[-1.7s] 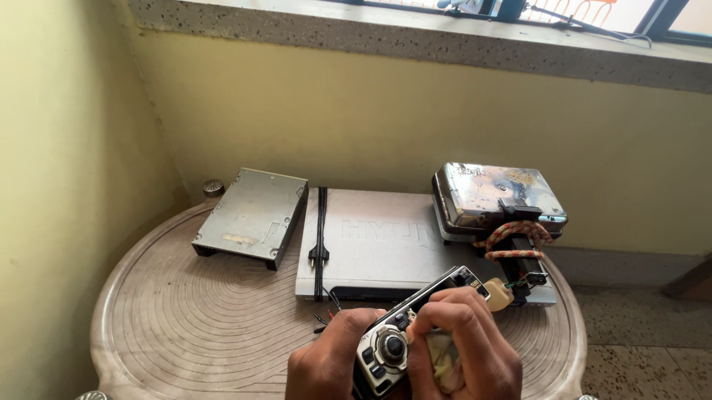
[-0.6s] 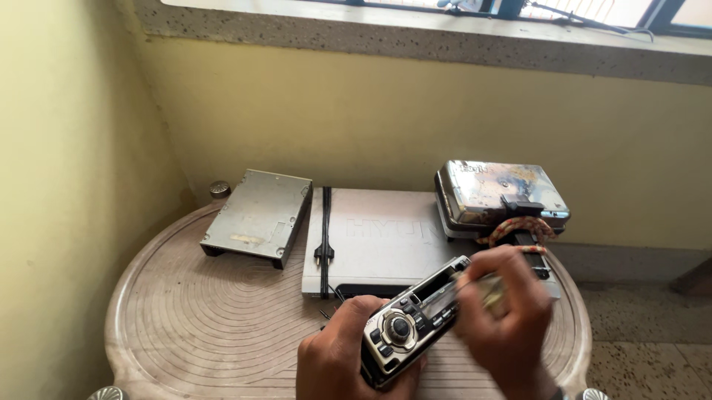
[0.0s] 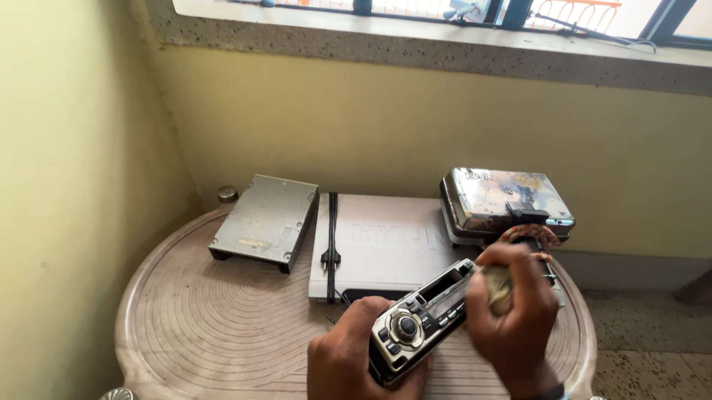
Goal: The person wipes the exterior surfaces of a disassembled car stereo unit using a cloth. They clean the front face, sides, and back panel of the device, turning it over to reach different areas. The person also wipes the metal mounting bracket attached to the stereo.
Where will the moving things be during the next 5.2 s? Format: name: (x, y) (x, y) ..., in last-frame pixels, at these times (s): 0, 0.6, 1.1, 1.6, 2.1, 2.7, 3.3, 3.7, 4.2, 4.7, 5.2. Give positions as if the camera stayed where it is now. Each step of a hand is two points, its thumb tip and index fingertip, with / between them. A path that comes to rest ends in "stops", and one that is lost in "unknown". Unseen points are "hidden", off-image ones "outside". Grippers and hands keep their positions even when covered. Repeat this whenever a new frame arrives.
silver car stereo unit: (423, 320) (429, 333) (421, 331) (417, 330) (476, 313) (421, 366) (494, 334) (427, 349) (397, 337) (468, 303) (463, 299)
crumpled patterned cloth: (496, 289) (479, 345) (475, 339) (463, 345) outside (470, 332) (419, 374) (477, 295) (404, 281) (384, 297) (361, 314)
left hand: (424, 344)/(398, 312) (438, 347)/(410, 311) (437, 345)/(411, 307) (428, 348)/(404, 306) (428, 343)/(420, 324) (437, 387)/(410, 333) (404, 364)/(394, 334) (407, 381)/(392, 331) (389, 369)/(374, 321) (387, 355)/(374, 296) (401, 338)/(373, 297)
right hand: (485, 273)/(486, 261) (466, 305)/(466, 326) (460, 302)/(466, 328) (447, 307)/(451, 332) (416, 343)/(426, 361) (429, 305)/(446, 319) (376, 333)/(398, 344) (458, 266)/(461, 280) (362, 277)/(366, 267) (349, 279)/(348, 266) (355, 291)/(345, 274)

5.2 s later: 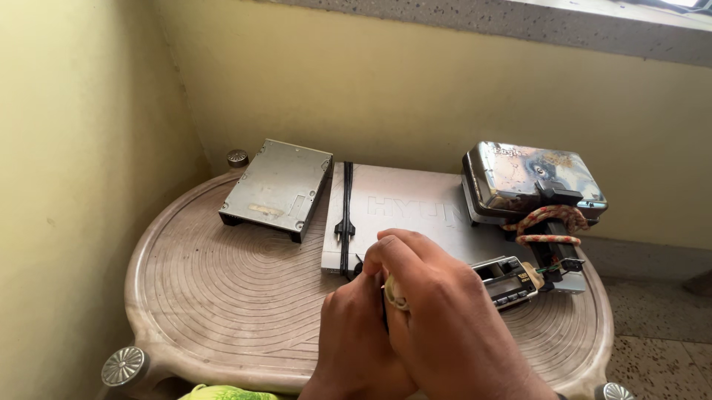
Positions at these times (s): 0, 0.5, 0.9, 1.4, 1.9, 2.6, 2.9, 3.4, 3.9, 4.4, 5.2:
silver car stereo unit: (501, 282) (418, 304) (420, 308) (498, 267) (490, 258) (422, 290) (437, 292) (445, 304) (441, 295) (432, 290) (429, 288)
crumpled patterned cloth: (395, 293) (442, 245) (435, 244) (396, 260) (392, 259) (485, 228) (492, 231) (499, 232) (517, 240) (504, 238) (508, 227)
left hand: (431, 319)/(402, 275) (417, 337)/(400, 284) (413, 339)/(398, 287) (435, 315)/(400, 273) (420, 324)/(390, 261) (411, 335)/(383, 280) (384, 332)/(385, 287) (384, 335)/(391, 296) (389, 333)/(385, 287) (388, 328)/(380, 280) (396, 326)/(378, 279)
right hand: (388, 268)/(378, 250) (427, 228)/(420, 220) (409, 240)/(407, 229) (371, 270)/(382, 234) (373, 250)/(395, 248) (461, 231)/(454, 225) (474, 224)/(464, 221) (481, 229)/(479, 229) (505, 238)/(486, 226) (485, 231)/(479, 221) (501, 219)/(484, 215)

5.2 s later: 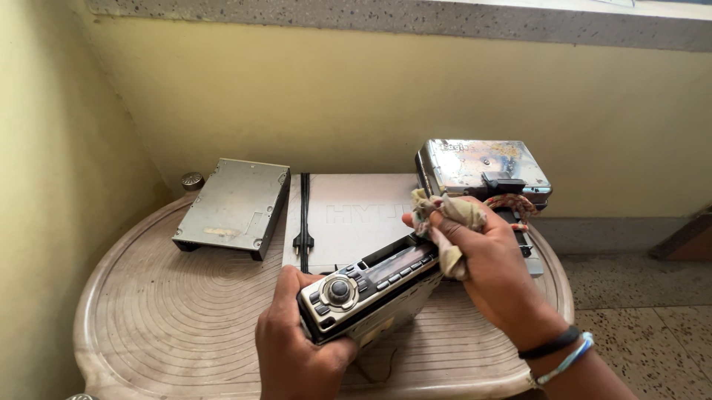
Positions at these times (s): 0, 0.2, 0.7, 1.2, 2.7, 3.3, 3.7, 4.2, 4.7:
silver car stereo unit: (376, 291) (372, 290) (377, 294) (375, 293) (352, 289) (360, 294) (344, 285) (347, 278) (342, 283)
crumpled patterned cloth: (447, 222) (447, 227) (454, 231) (461, 232) (387, 271) (430, 262) (380, 287) (367, 301) (379, 297)
left hand: (346, 334)/(323, 288) (343, 334)/(322, 288) (336, 339)/(321, 293) (343, 331)/(319, 289) (321, 285)/(322, 279) (320, 288)/(317, 295) (305, 278)/(319, 272) (301, 268)/(307, 284) (283, 250)/(295, 275)
right hand: (440, 215)/(425, 212) (423, 232)/(422, 218) (442, 230)/(430, 219) (446, 229)/(447, 227) (383, 299)/(396, 249) (408, 276)/(430, 251) (366, 288)/(387, 251) (364, 303)/(370, 265) (363, 300)/(377, 274)

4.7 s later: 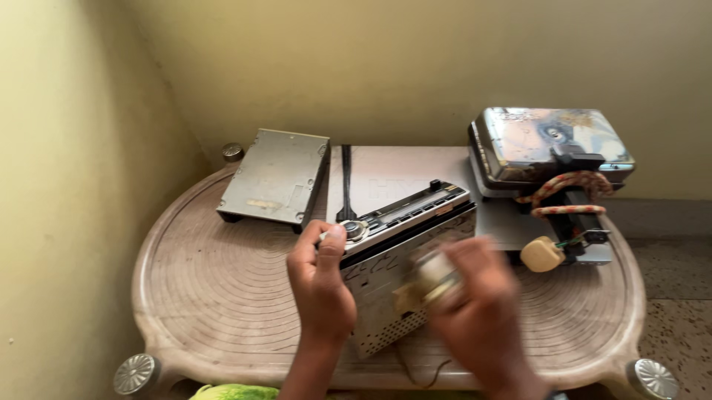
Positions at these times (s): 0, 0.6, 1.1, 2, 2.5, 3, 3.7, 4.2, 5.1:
silver car stereo unit: (395, 264) (394, 265) (397, 257) (418, 251) (414, 250) (413, 251) (411, 249) (415, 253) (409, 251)
crumpled patterned cloth: (432, 280) (471, 266) (429, 277) (385, 316) (387, 291) (354, 284) (373, 257) (389, 296) (460, 293)
left hand: (335, 228)/(345, 254) (320, 214)/(341, 235) (354, 222)/(329, 208) (381, 221)/(346, 192) (360, 286)/(336, 239) (348, 318)/(337, 234) (337, 257)/(339, 239) (364, 268)/(341, 255) (407, 305)/(334, 247)
right hand: (413, 282)/(429, 256) (454, 276)/(472, 245) (419, 314)/(435, 268) (378, 345)/(380, 303) (393, 310)/(373, 280) (357, 308)/(353, 274) (367, 292)/(366, 266) (387, 312)/(384, 293) (451, 314)/(447, 283)

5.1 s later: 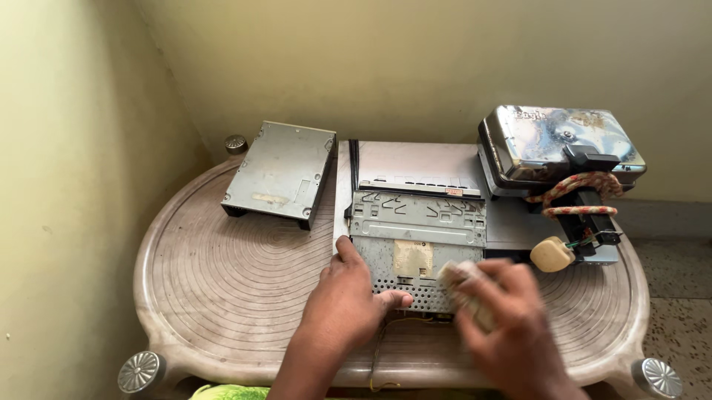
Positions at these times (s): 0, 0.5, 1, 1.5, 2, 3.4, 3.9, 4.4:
silver car stereo unit: (417, 247) (420, 246) (420, 247) (410, 245) (426, 248) (401, 251) (408, 248) (410, 247)
crumpled patterned cloth: (467, 289) (495, 286) (477, 263) (435, 254) (362, 290) (393, 216) (436, 207) (433, 224)
left hand: (416, 300)/(340, 242) (414, 301)/(340, 242) (395, 290)/(338, 240) (369, 293)/(350, 263) (326, 284)/(352, 250) (327, 203)/(344, 211) (359, 221)/(349, 229) (369, 233)/(346, 231)
right hand: (458, 309)/(455, 278) (480, 298)/(487, 282) (461, 274)/(467, 257) (425, 263)/(433, 240) (365, 295)/(356, 261) (388, 222)/(386, 195) (422, 202)/(425, 168) (427, 226)/(430, 187)

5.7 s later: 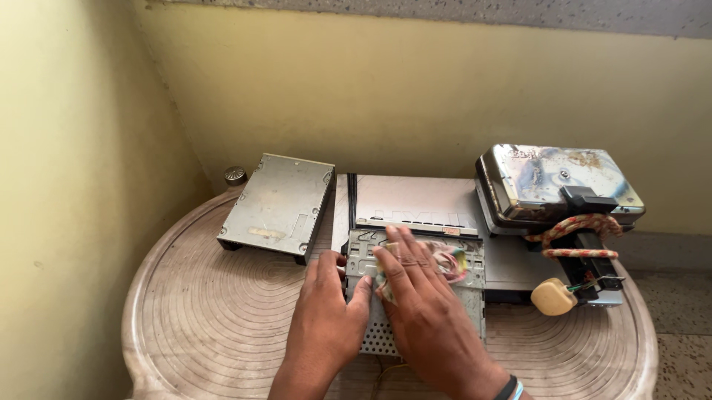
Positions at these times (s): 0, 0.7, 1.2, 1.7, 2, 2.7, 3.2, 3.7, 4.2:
silver car stereo unit: (414, 289) (413, 288) (432, 285) (434, 287) (428, 285) (436, 296) (431, 293) (420, 290) (408, 287)
crumpled patterned cloth: (434, 264) (436, 253) (402, 252) (395, 238) (368, 248) (375, 250) (373, 288) (386, 290) (429, 298)
left hand: (366, 281)/(342, 266) (348, 274)/(350, 268) (332, 248)/(347, 263) (322, 252)/(317, 253) (298, 259)/(295, 261) (283, 260)/(282, 260) (303, 258)/(307, 261) (322, 255)/(329, 267) (325, 258)/(332, 267)
right hand: (391, 287)/(389, 245) (384, 267)/(384, 228) (350, 280)/(349, 242) (334, 262)/(332, 227) (316, 286)/(311, 253) (314, 286)/(311, 263) (342, 315)/(334, 302) (357, 337)/(344, 320) (412, 320)/(406, 293)

